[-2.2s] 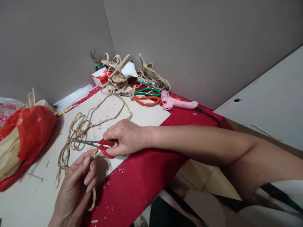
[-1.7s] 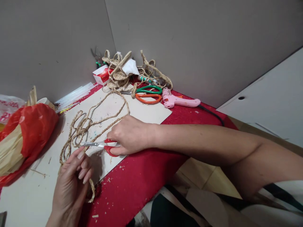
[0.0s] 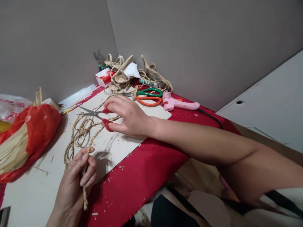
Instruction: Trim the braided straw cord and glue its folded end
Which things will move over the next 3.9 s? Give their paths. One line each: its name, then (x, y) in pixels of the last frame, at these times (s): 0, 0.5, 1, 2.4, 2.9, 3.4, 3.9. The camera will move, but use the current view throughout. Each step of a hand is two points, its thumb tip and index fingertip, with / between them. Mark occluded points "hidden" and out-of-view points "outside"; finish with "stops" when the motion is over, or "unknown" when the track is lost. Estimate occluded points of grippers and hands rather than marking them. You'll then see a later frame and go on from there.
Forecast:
small red-handled scissors: (97, 114) (102, 141) (101, 140) (101, 137) (101, 137) (101, 138) (101, 147)
left hand: (90, 156)/(92, 151) (83, 156)/(85, 147) (83, 158)/(85, 148) (83, 154)/(87, 146) (86, 155)/(90, 151) (87, 155)/(88, 145) (85, 154)/(83, 147)
right hand: (106, 123)/(106, 118) (109, 147)/(117, 142) (109, 145)/(115, 136) (109, 141)/(116, 138) (108, 141)/(114, 135) (108, 143)/(115, 138) (111, 150)/(119, 145)

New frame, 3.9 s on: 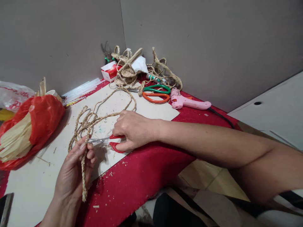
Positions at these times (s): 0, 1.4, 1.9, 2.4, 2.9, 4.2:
small red-handled scissors: (105, 141) (107, 137) (107, 138) (108, 138) (110, 140) (104, 120)
left hand: (88, 147)/(87, 140) (94, 147)/(90, 141) (95, 146)/(90, 141) (96, 145)/(91, 141) (97, 146)/(93, 142) (98, 149)/(95, 143)
right hand: (115, 145)/(123, 140) (115, 142)/(122, 136) (114, 143)/(122, 137) (115, 142)/(122, 138) (118, 145)/(126, 141) (101, 136)/(106, 140)

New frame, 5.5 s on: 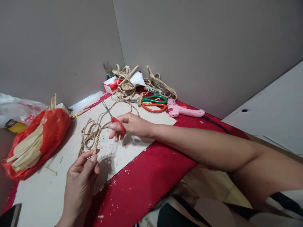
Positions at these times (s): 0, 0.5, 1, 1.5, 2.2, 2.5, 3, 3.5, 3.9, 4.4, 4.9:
small red-handled scissors: (113, 118) (108, 146) (111, 142) (115, 119) (122, 106) (118, 110) (121, 109) (116, 113) (115, 138) (110, 146) (111, 143)
left hand: (98, 154)/(95, 153) (93, 157)/(94, 150) (92, 156)/(94, 149) (104, 166)/(108, 154) (119, 167)/(119, 172) (125, 167)/(128, 173) (122, 170)/(123, 177) (99, 156)/(98, 149) (94, 156)/(91, 150) (97, 157)/(93, 151) (98, 157)/(92, 151)
right hand: (107, 131)/(112, 138) (116, 152)/(123, 147) (117, 146)/(124, 144) (113, 118)/(110, 130) (119, 104)/(122, 121) (113, 110)/(118, 126) (115, 108)/(121, 125) (111, 122)/(119, 124) (120, 150)/(130, 142) (119, 149)/(120, 138) (119, 145)/(124, 140)

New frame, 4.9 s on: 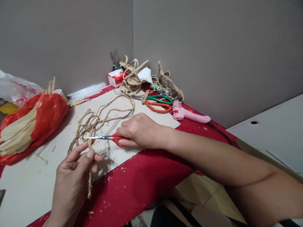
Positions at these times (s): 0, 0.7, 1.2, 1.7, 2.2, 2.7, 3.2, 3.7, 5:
small red-handled scissors: (109, 137) (111, 136) (109, 145) (108, 141) (109, 137) (107, 142) (107, 139) (107, 142) (108, 122)
left hand: (95, 151)/(89, 143) (96, 150)/(89, 144) (98, 151)/(92, 150) (95, 149)/(88, 145) (96, 149)/(89, 142) (96, 149)/(90, 144) (93, 147)/(87, 144) (93, 149)/(88, 145) (109, 159)/(105, 153)
right hand: (119, 140)/(123, 136) (118, 141)/(124, 137) (120, 149)/(123, 139) (117, 147)/(124, 141) (117, 142)/(122, 138) (116, 148)/(121, 137) (116, 143)/(122, 141) (115, 148)/(121, 140) (108, 139)/(104, 138)

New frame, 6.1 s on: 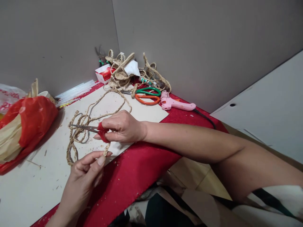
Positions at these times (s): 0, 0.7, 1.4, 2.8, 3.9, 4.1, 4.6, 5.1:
small red-handled scissors: (95, 130) (98, 130) (100, 143) (99, 130) (99, 144) (100, 143) (100, 143) (100, 146)
left hand: (106, 156)/(108, 156) (83, 152)/(83, 150) (82, 150)/(79, 148) (88, 149)/(93, 156) (81, 149)/(82, 147) (83, 149)/(82, 147) (82, 149)/(82, 149) (87, 151)/(87, 156)
right hand: (99, 137)/(103, 135) (101, 142)/(113, 136) (108, 151)/(117, 143) (105, 136)/(113, 137) (109, 149)/(116, 140) (108, 148)/(116, 140) (110, 146)/(117, 142) (109, 151)/(117, 141)

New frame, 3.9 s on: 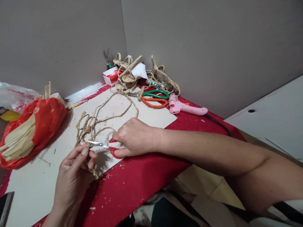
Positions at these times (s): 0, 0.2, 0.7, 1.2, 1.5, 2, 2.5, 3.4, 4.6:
small red-handled scissors: (106, 146) (106, 145) (106, 144) (106, 148) (108, 147) (107, 147) (108, 147) (103, 134) (102, 128)
left hand: (89, 150)/(89, 148) (90, 149)/(89, 148) (89, 150)/(89, 149) (94, 152)/(93, 157) (94, 152)/(92, 156) (92, 152)/(90, 153) (91, 152)/(89, 156) (80, 150)/(82, 148) (81, 149)/(80, 152)
right hand: (115, 151)/(122, 142) (114, 150)/(121, 143) (116, 148)/(123, 144) (115, 153)/(123, 144) (116, 152)/(124, 145) (116, 153)/(124, 145) (115, 151)/(123, 145) (111, 141)/(120, 140) (109, 137)/(122, 137)

